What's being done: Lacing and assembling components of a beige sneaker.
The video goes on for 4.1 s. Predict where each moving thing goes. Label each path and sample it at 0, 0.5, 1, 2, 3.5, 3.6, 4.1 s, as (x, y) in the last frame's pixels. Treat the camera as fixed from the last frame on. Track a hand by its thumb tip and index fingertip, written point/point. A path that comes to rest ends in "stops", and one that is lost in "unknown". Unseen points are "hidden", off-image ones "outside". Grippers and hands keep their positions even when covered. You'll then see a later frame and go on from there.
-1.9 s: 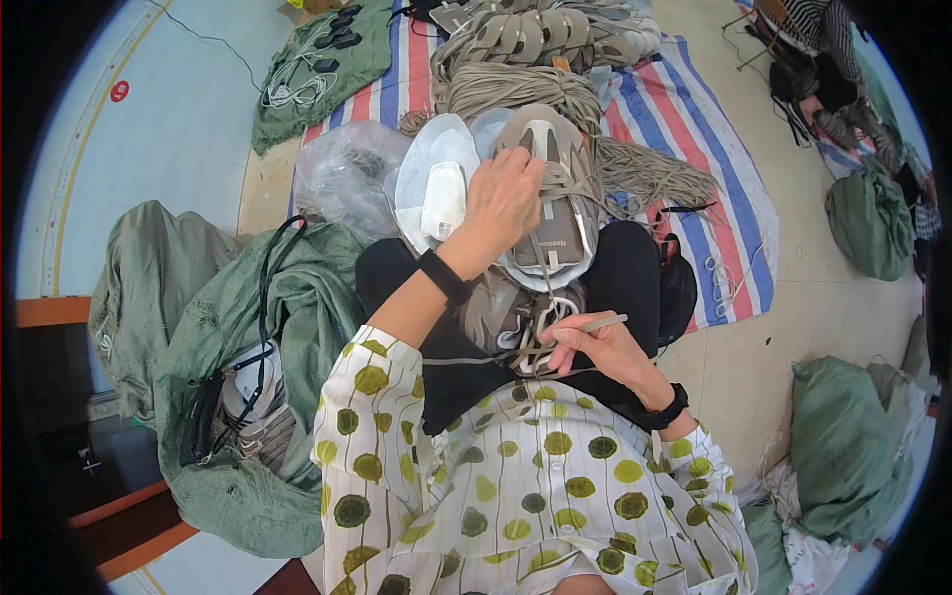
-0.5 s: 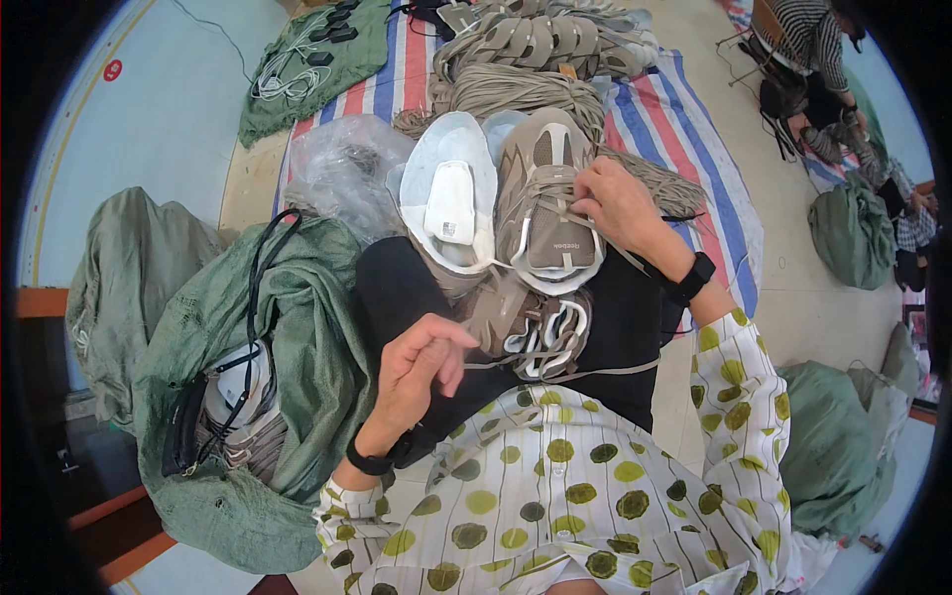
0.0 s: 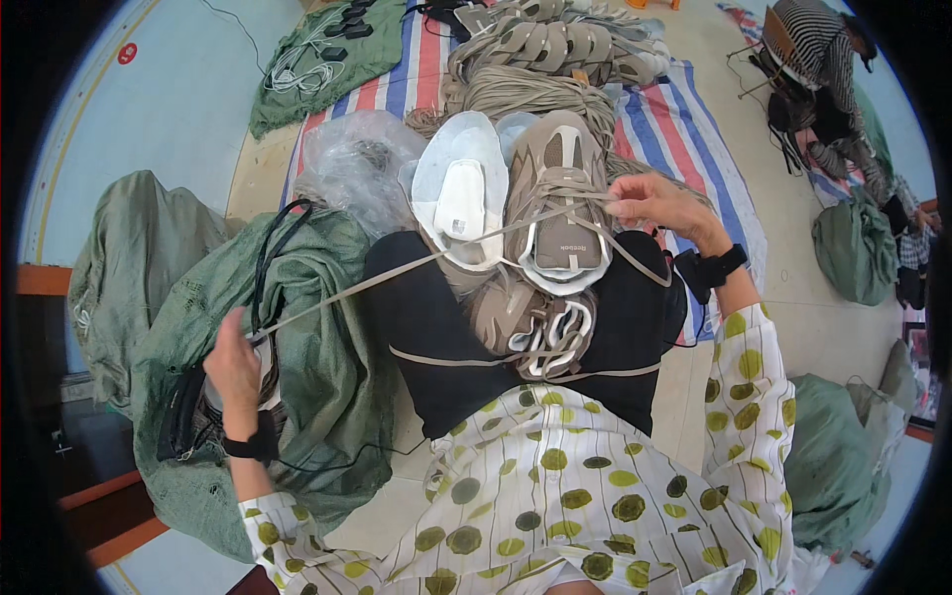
left hand: (235, 331)/(237, 310) (394, 255)/(391, 238) (538, 195)/(529, 189) (543, 226)/(538, 218) (490, 204)/(493, 200) (506, 206)/(506, 199) (534, 209)/(536, 202)
right hand: (610, 209)/(614, 212) (607, 206)/(608, 209) (611, 237)/(608, 232) (640, 241)/(641, 228) (617, 215)/(611, 218) (608, 212)/(606, 210) (595, 210)/(593, 196)

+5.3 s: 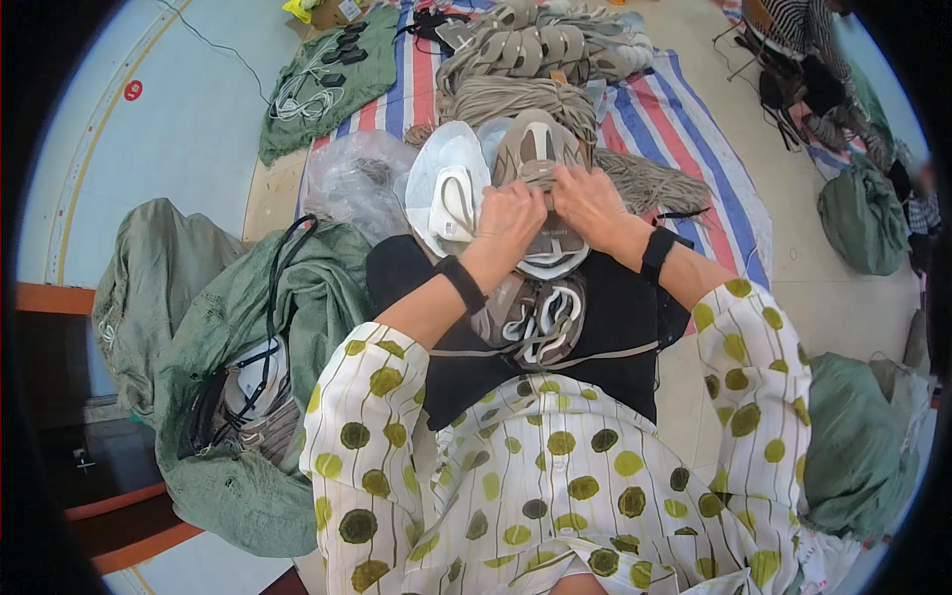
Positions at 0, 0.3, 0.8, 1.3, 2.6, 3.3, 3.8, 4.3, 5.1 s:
beige flat shoelace: (540, 180) (533, 188) (532, 188) (524, 191) (529, 189) (516, 189) (527, 183) (545, 189) (549, 191)
left hand: (521, 211)/(521, 206) (529, 273)/(534, 266) (545, 308)/(546, 304) (537, 291)/(538, 283) (539, 290)/(539, 283) (530, 296)/(534, 292) (523, 212)/(519, 207) (526, 207)/(528, 204) (539, 206)/(530, 192)
right hand: (577, 214)/(571, 200) (558, 218)/(557, 212) (577, 205)/(571, 200) (554, 206)/(553, 206) (567, 209)/(566, 203) (540, 205)/(540, 196) (531, 168)/(531, 175) (571, 229)/(570, 220) (563, 210)/(564, 209)

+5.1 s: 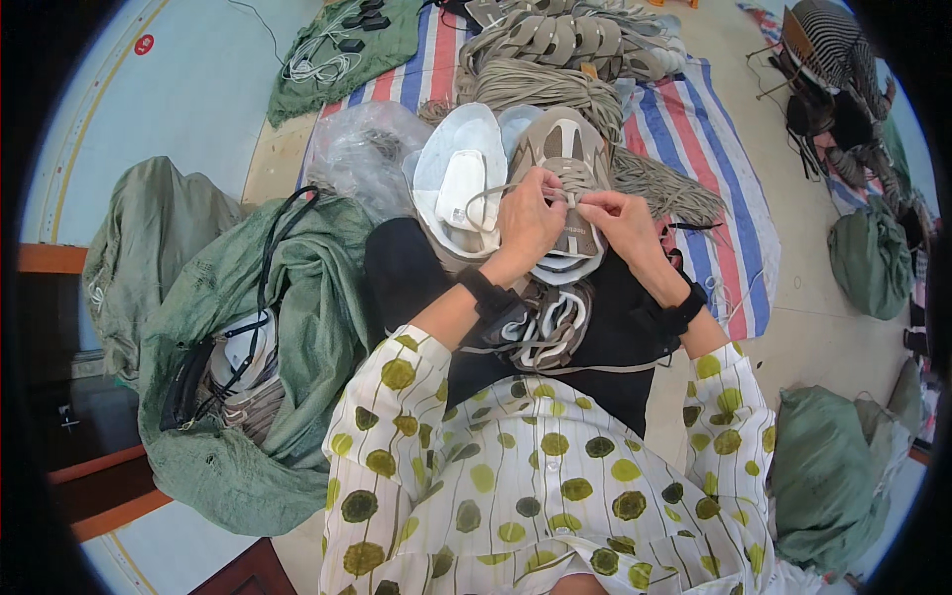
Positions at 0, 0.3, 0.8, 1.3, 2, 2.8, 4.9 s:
left hand: (559, 203)/(551, 187) (559, 206)/(553, 185) (534, 205)/(533, 207) (528, 203)/(530, 205) (550, 206)/(546, 203) (512, 267)/(509, 262) (544, 211)/(549, 199)
right hand: (584, 211)/(584, 209) (591, 201)/(595, 204) (624, 219)/(624, 226) (589, 217)/(593, 210) (595, 218)/(599, 210) (726, 341)/(726, 335) (633, 249)/(633, 231)

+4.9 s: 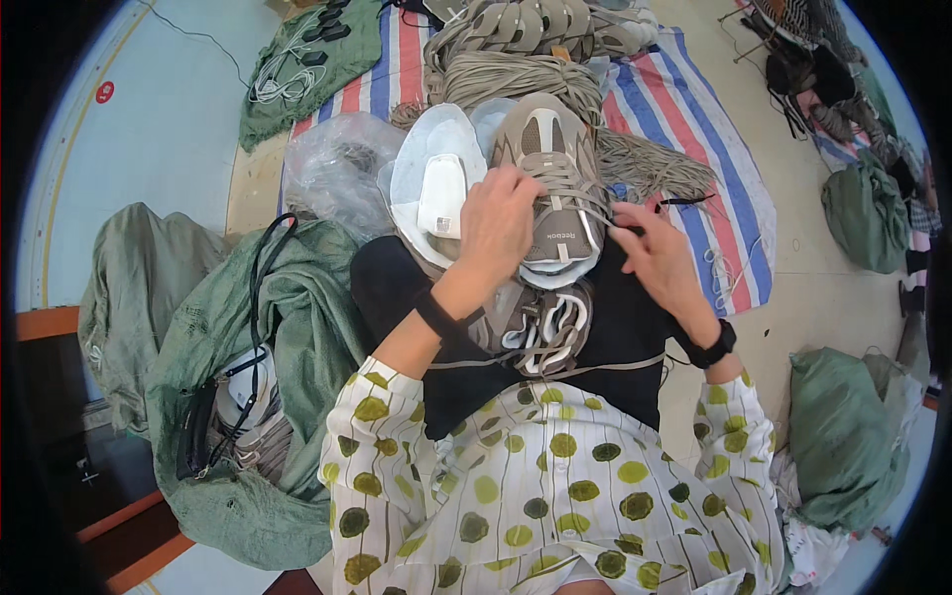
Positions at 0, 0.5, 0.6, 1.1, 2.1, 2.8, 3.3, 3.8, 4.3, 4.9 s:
beige flat shoelace: (558, 184) (559, 180) (559, 182) (557, 177) (539, 190) (552, 181) (542, 181) (560, 186) stops
left hand: (528, 208)/(532, 195) (538, 191)/(532, 188) (545, 202)/(532, 189) (538, 217)/(541, 206) (451, 246)/(449, 222) (506, 200)/(507, 194) (517, 189)/(508, 206) (561, 199)/(552, 192) (544, 216)/(541, 210) (543, 193)/(537, 186)
right hand: (626, 237)/(624, 217) (583, 212)/(583, 206) (614, 216)/(613, 227) (611, 208)/(610, 207) (576, 197)/(579, 192) (601, 181)/(601, 182) (575, 199)/(577, 194) (583, 207)/(582, 197) (605, 182)/(598, 175) (592, 172)/(584, 161)

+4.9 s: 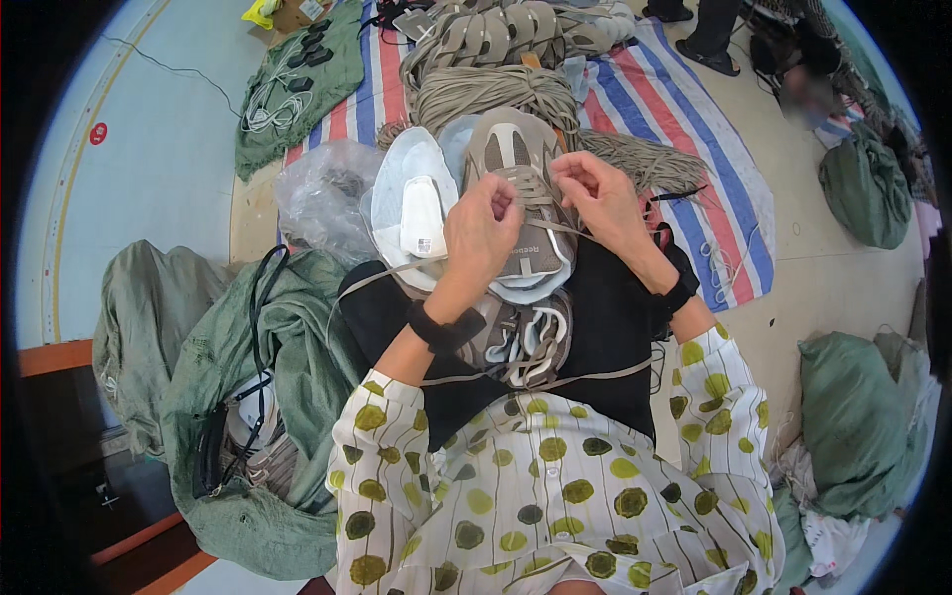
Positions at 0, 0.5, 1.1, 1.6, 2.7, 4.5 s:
beige flat shoelace: (531, 199) (529, 198) (514, 203) (515, 202) (521, 198) (509, 194)
left hand: (517, 209)/(510, 202) (516, 220)/(510, 200) (499, 210)/(496, 202) (497, 237)/(495, 231) (505, 224)/(499, 215) (470, 241)/(483, 223)
right hand: (564, 183)/(556, 173) (568, 185)/(560, 178) (533, 207)/(523, 195) (545, 204)/(533, 196) (553, 215)/(549, 203) (541, 227)/(530, 214)

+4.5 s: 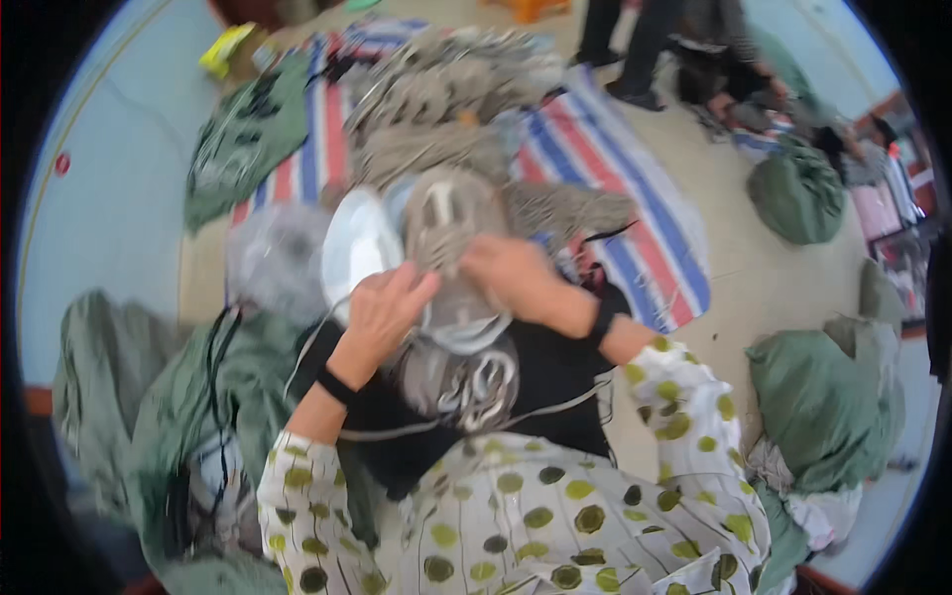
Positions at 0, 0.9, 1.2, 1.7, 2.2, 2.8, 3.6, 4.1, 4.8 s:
left hand: (414, 299)/(425, 282) (445, 291)/(443, 278) (449, 296)/(444, 284) (453, 298)/(445, 284) (430, 286)/(428, 288) (424, 274)/(424, 286) (436, 302)/(448, 287) (428, 315)/(439, 302) (444, 300)/(439, 278)
right hand: (479, 281)/(468, 269) (480, 262)/(482, 251) (474, 238)/(475, 245) (493, 261)/(492, 248) (494, 254)/(509, 251) (483, 271)/(485, 261) (487, 284)/(490, 266) (503, 293)/(498, 277) (494, 277)/(489, 271)

